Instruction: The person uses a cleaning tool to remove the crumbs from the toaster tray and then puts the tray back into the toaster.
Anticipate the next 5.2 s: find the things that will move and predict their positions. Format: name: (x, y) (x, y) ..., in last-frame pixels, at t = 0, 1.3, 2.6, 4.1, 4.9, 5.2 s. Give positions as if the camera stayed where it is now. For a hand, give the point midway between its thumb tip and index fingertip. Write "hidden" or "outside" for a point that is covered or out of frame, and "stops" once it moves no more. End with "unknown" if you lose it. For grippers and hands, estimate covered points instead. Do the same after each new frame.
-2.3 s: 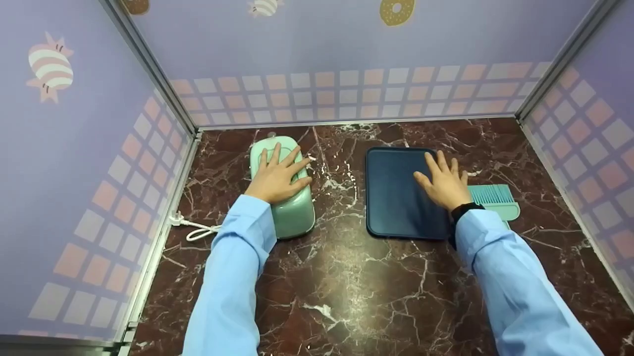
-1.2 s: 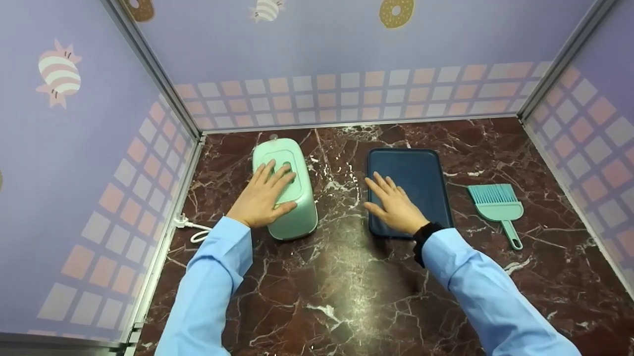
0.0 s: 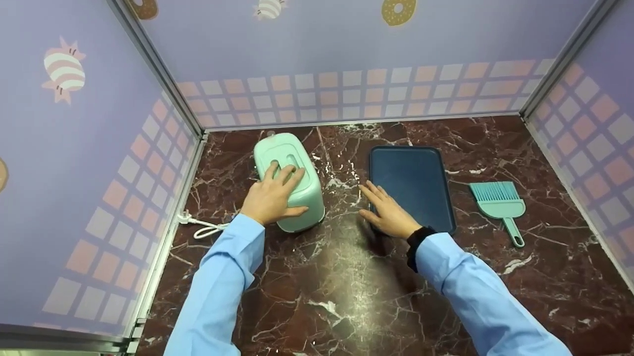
left hand: (303, 185) (314, 163) stops
right hand: (356, 194) (344, 185) (329, 183) (318, 190) stops

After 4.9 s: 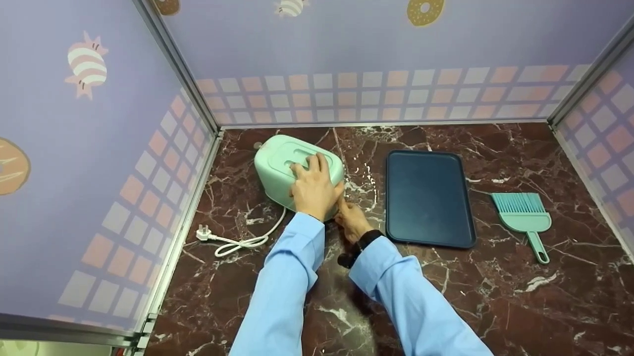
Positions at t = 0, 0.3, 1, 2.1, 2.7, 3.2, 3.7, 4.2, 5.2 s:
right hand: (332, 196) (332, 196) (332, 197) (332, 198) (334, 197) (339, 202) (347, 205) (357, 207) (370, 205)

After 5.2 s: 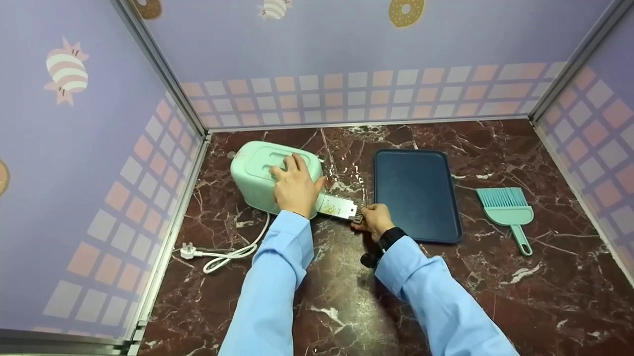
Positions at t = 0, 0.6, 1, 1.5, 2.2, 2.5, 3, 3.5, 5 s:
metal crumb tray: (338, 208) (342, 207) (346, 207) (356, 205) (372, 191) (377, 187) stops
left hand: (307, 160) (306, 160) (306, 160) (305, 160) (308, 167) (346, 184) (385, 199) (391, 200) (384, 203)
right hand: (359, 204) (366, 203) (372, 204) (385, 203) (399, 195) (403, 190) (406, 187) (400, 191) (392, 202)

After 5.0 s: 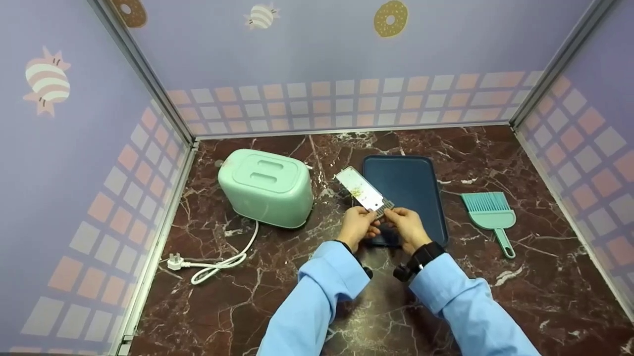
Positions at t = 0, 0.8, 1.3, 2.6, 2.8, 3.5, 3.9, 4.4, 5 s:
metal crumb tray: (362, 191) (366, 191) (374, 186) (388, 193) (389, 195) (381, 199) (376, 201) stops
left hand: (372, 209) (364, 214) (363, 208) (361, 199) (358, 198) (347, 198) (338, 198) stops
right hand: (380, 209) (381, 208) (380, 208) (371, 213) (368, 215) (392, 214) (455, 206) (498, 220) (502, 235)

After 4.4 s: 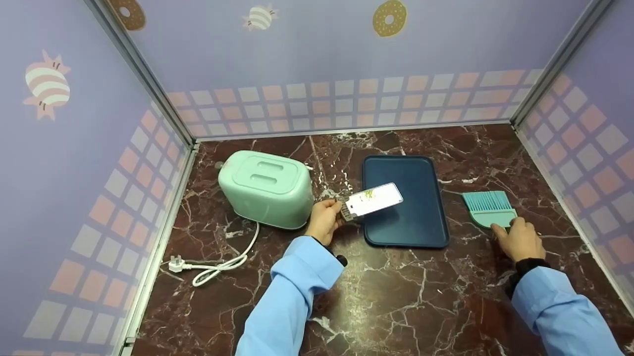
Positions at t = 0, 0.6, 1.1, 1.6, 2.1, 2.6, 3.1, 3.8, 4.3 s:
teal hand brush: (492, 215) (493, 215) (492, 213) (496, 207) (490, 217) (484, 217) (483, 215) (481, 193) (436, 165)
right hand: (499, 219) (504, 234) (503, 223) (523, 199) (508, 186) (490, 193) (488, 194) (490, 171) (448, 141)

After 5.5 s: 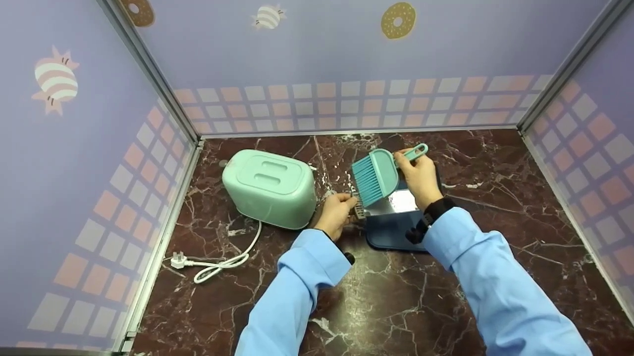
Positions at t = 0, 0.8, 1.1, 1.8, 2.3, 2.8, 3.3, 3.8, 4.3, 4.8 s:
metal crumb tray: (386, 204) (382, 203) (381, 203) (380, 201) (379, 200) (381, 201) (384, 201) (385, 204) (373, 203) (379, 202)
teal hand brush: (382, 173) (412, 175) (420, 176) (435, 176) (445, 169) (430, 157) (401, 162) (387, 179) (395, 187) (414, 188)
right hand: (391, 150) (422, 154) (431, 156) (447, 157) (461, 151) (447, 139) (417, 142) (399, 158) (407, 167) (426, 168)

